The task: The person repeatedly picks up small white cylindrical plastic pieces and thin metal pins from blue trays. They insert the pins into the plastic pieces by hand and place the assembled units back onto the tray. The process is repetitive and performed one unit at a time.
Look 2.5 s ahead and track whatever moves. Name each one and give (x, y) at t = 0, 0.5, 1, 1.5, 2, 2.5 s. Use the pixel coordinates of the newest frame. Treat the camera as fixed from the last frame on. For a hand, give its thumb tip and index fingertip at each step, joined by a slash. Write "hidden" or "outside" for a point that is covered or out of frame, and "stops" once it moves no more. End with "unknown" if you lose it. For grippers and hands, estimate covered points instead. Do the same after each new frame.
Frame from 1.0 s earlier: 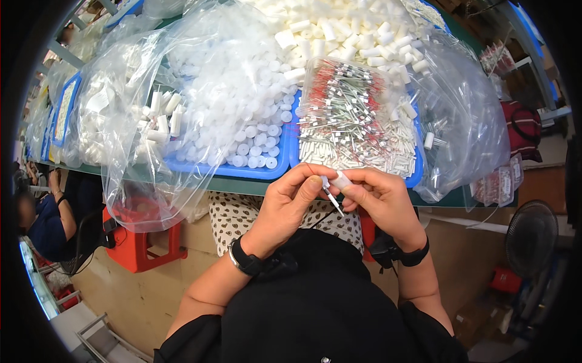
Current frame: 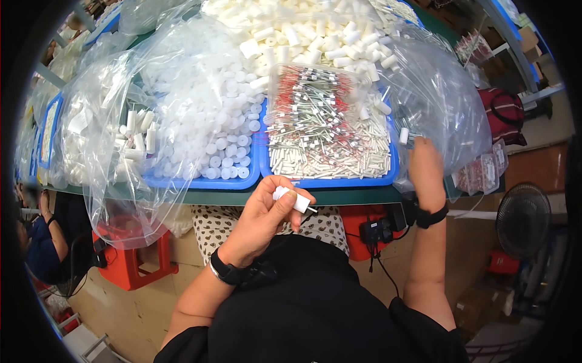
white plastic cylinder: (294, 200) (291, 193) (280, 188) (294, 204) (292, 192) (288, 192)
metal pin with white sleeve and translucent cap: (310, 209) (307, 196) hidden hidden hidden hidden
left hand: (293, 195)/(296, 189) (284, 179)/(299, 186) (272, 176)/(286, 178) (308, 213)/(307, 176) (274, 179)/(297, 164) (272, 176)/(296, 160)
right hand: (411, 148)/(416, 145) (361, 167)/(361, 141) (302, 201)/(302, 183) (295, 211)/(292, 199) (291, 202)/(291, 184) (283, 201)/(284, 184)

